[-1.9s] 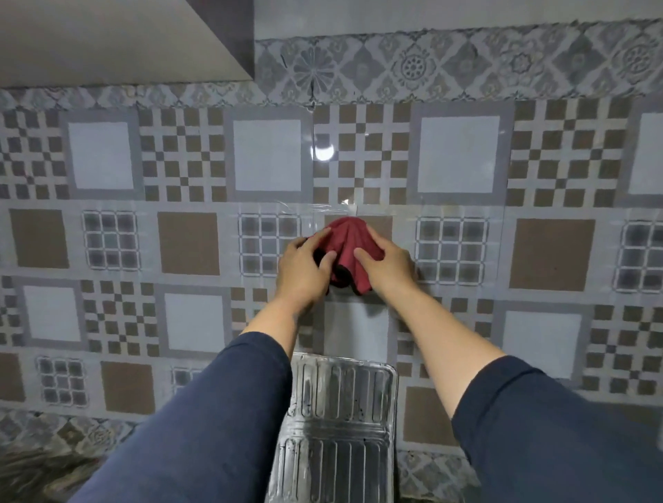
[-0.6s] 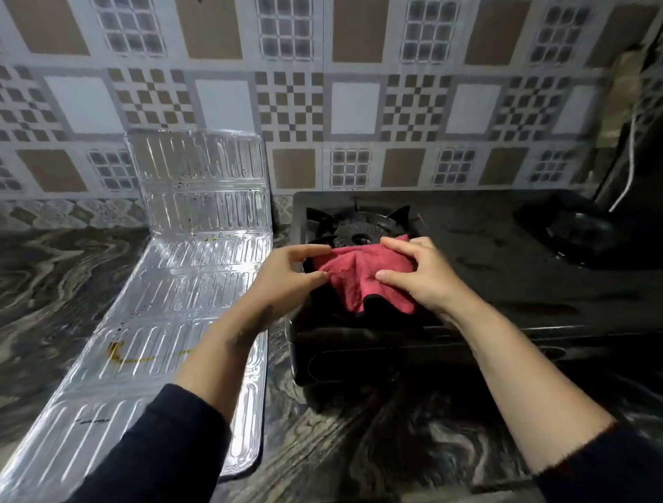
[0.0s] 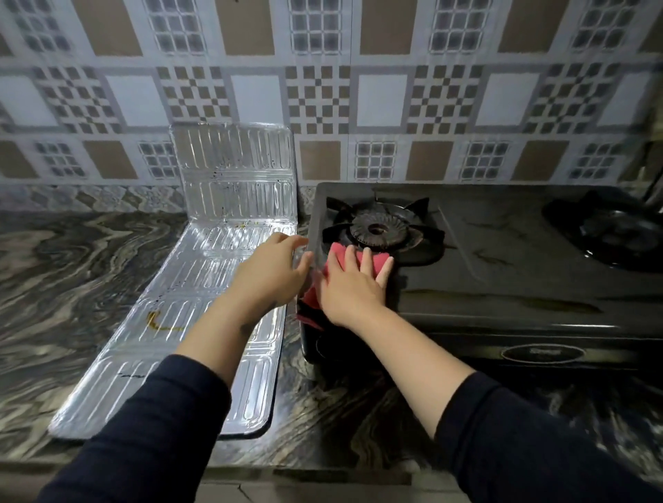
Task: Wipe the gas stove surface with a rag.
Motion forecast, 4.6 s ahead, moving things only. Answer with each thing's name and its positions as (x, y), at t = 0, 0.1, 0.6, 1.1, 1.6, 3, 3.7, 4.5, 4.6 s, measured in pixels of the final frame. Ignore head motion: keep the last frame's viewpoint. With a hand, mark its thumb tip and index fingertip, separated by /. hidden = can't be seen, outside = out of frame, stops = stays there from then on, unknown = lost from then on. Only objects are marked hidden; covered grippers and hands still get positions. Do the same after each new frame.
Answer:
red rag with black trim: (344, 278) (334, 277) (424, 297) (452, 291) (543, 275) outside (565, 281) (444, 195) (440, 189)
left hand: (311, 250)/(306, 236) (312, 243)/(307, 232) (383, 261)/(382, 250) (423, 254)/(419, 232) (493, 268)/(492, 248) (623, 310)/(596, 268) (477, 227)/(468, 202) (454, 211)/(430, 189) (454, 209)/(432, 188)
right hand: (319, 273)/(332, 249) (300, 282)/(316, 248) (396, 295)/(402, 264) (415, 276)/(428, 257) (518, 257)/(515, 240) outside (532, 274)/(523, 244) (426, 193)/(419, 179) (421, 190)/(416, 176)

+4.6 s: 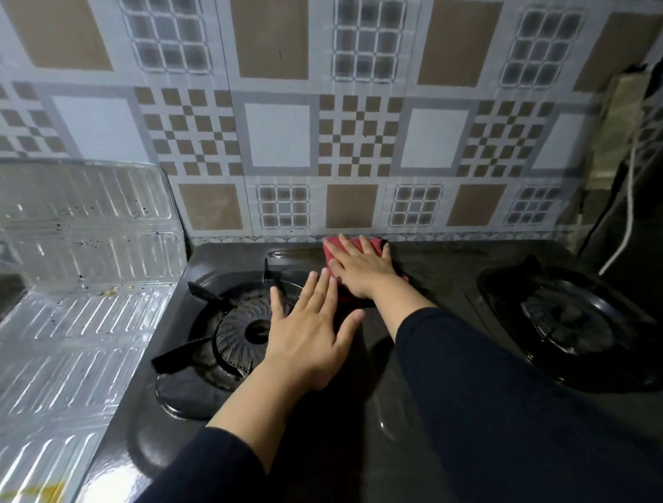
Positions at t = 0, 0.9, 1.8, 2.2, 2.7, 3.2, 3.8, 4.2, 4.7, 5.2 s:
red rag with black trim: (355, 257) (250, 256) (298, 252) (353, 266) (411, 345) (396, 279) (434, 255) (475, 246) (508, 246) (448, 278)
left hand: (358, 310)/(334, 269) (242, 295)/(203, 255) (242, 295)/(203, 262) (244, 296)/(204, 265) (351, 293)/(327, 257) (377, 299)/(342, 258) (403, 284)/(380, 254) (410, 281)/(386, 255) (409, 279)/(386, 253) (396, 279)/(386, 255)
right hand: (330, 259)/(326, 237) (226, 255)/(222, 238) (280, 253)/(284, 235) (336, 268)/(336, 251) (387, 350)/(382, 316) (371, 281)/(370, 258) (402, 253)/(407, 235) (442, 233)/(467, 226) (469, 229)/(504, 227) (421, 277)/(442, 254)

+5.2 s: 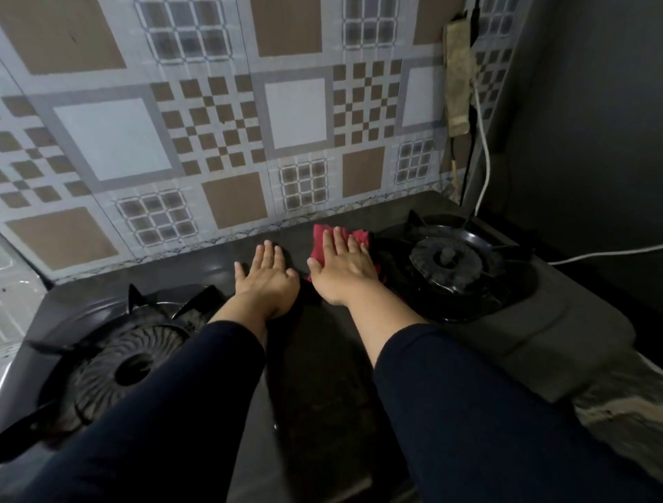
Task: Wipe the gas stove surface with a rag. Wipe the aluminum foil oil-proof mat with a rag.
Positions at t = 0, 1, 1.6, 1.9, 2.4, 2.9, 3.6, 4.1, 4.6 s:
red rag with black trim: (340, 251) (530, 350) (285, 405) outside outside outside outside outside outside
ribbed aluminum foil mat: (16, 306) (16, 306) (16, 306) (16, 306) (16, 306) outside (41, 422) (4, 441) (20, 436)
left hand: (288, 266)/(277, 244) (452, 345)/(427, 303) (222, 377)/(204, 329) outside outside outside outside outside outside
right hand: (312, 257)/(330, 229) (502, 349)/(507, 312) (286, 383)/(274, 370) outside outside outside outside outside outside

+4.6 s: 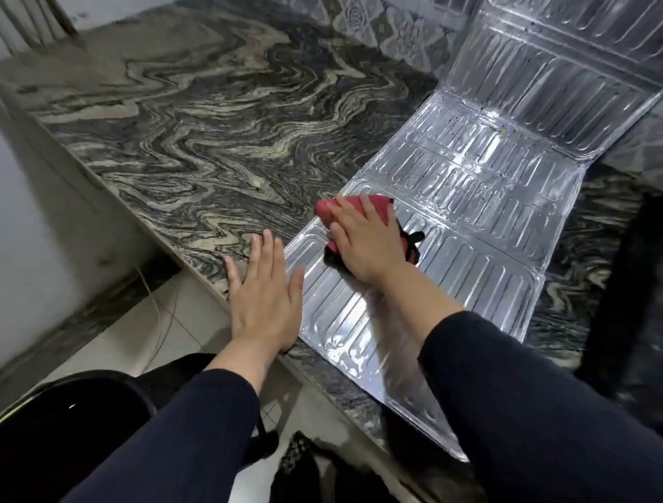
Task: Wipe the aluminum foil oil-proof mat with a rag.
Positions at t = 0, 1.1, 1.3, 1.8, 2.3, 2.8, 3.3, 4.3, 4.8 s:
red rag with black trim: (360, 225) (393, 320) (393, 309) (416, 176) (425, 209) (414, 275) (417, 247) (487, 191) (466, 146)
ribbed aluminum foil mat: (456, 202) (472, 215) (470, 207) (473, 206) (473, 208) (409, 236) (396, 244) (419, 218) (413, 206)
left hand: (299, 267)/(276, 233) (340, 211)/(324, 179) (352, 208)/(340, 178) (350, 207)/(341, 175) (349, 208)/(338, 177) (310, 210)/(302, 179) (339, 217)/(330, 183) (354, 187)/(334, 156) (357, 186)/(336, 158)
right hand: (335, 220)/(330, 201) (351, 317)/(356, 282) (354, 309)/(351, 275) (395, 166)/(388, 152) (398, 202)/(394, 181) (379, 261)/(387, 231) (385, 243)/(381, 215) (458, 179)/(472, 162) (445, 131)/(459, 119)

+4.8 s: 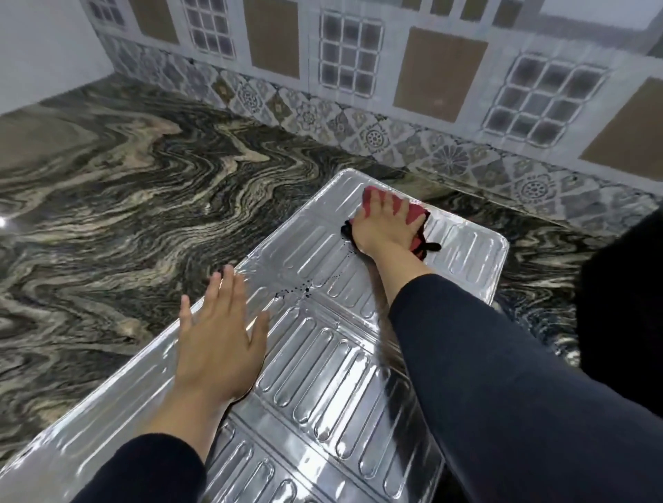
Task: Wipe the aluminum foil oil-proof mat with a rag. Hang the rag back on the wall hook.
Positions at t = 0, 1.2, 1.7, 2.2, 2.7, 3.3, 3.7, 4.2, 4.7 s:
red rag with black trim: (390, 220) (315, 371) (436, 391) (446, 460) (480, 496) hidden outside outside outside
ribbed aluminum foil mat: (337, 327) (287, 436) (306, 475) outside stops
left hand: (262, 309)/(236, 269) (245, 300)/(233, 267) (272, 307)/(234, 270) (363, 339)/(344, 295) (427, 388)/(439, 387) unknown
right hand: (363, 208)/(376, 191) (287, 374)/(268, 339) (394, 365)/(394, 322) (456, 393)/(461, 345) (477, 388)/(454, 365) unknown

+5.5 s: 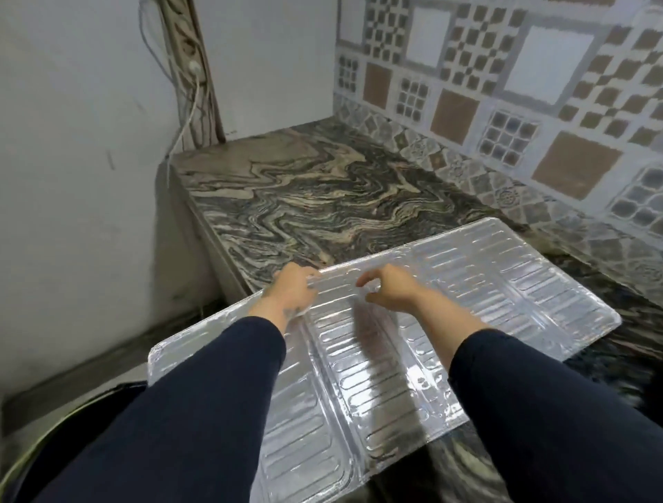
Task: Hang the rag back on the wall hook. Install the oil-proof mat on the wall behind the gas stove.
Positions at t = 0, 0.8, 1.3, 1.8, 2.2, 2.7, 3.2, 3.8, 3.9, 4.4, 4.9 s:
ribbed aluminum foil mat: (399, 347) (363, 331) (300, 295) (282, 233) (449, 55) outside outside outside outside outside outside
left hand: (315, 292)/(321, 281) (290, 291)/(288, 254) (233, 246)/(237, 197) (228, 176)/(232, 122) (343, 22)/outside outside outside outside outside outside outside
right hand: (369, 297)/(359, 287) (336, 268)/(332, 254) (322, 214)/(307, 193) (349, 156)/(333, 105) outside outside outside outside outside outside outside

